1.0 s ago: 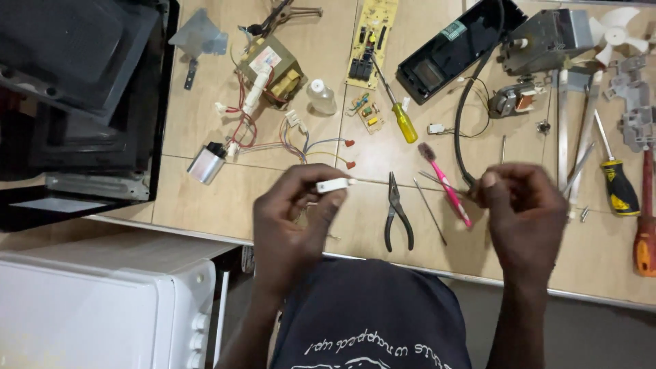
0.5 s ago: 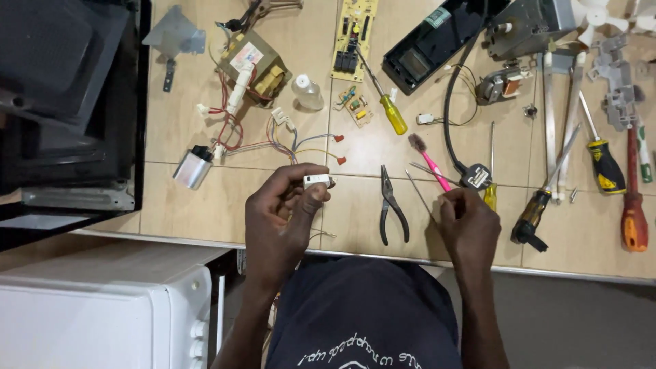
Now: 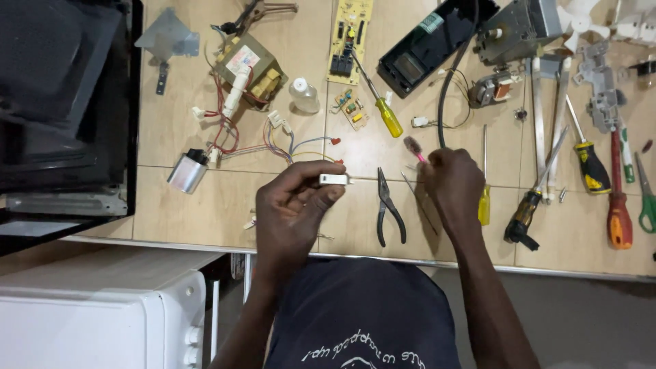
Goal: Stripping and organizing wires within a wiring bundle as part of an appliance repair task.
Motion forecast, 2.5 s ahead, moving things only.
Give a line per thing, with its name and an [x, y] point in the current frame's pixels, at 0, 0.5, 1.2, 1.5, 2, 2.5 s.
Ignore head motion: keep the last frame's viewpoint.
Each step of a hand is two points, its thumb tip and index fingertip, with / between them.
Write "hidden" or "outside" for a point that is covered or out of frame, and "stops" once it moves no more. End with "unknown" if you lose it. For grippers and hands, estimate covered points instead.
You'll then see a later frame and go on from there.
small white microswitch: [333, 179] [337, 164] [357, 159] [340, 157] [321, 159] [334, 150]
pink toothbrush: [423, 161] [455, 122] [391, 188] [410, 178] [364, 192] [381, 196]
left hand: [341, 184]/[340, 164] [333, 172]/[339, 155] [361, 159]/[356, 149] [337, 161]/[341, 143] [319, 163]/[328, 139] [330, 155]/[332, 130]
right hand: [426, 167]/[429, 163] [468, 124]/[459, 118] [411, 207]/[406, 191] [425, 202]/[429, 176] [385, 216]/[384, 185] [415, 210]/[410, 186]

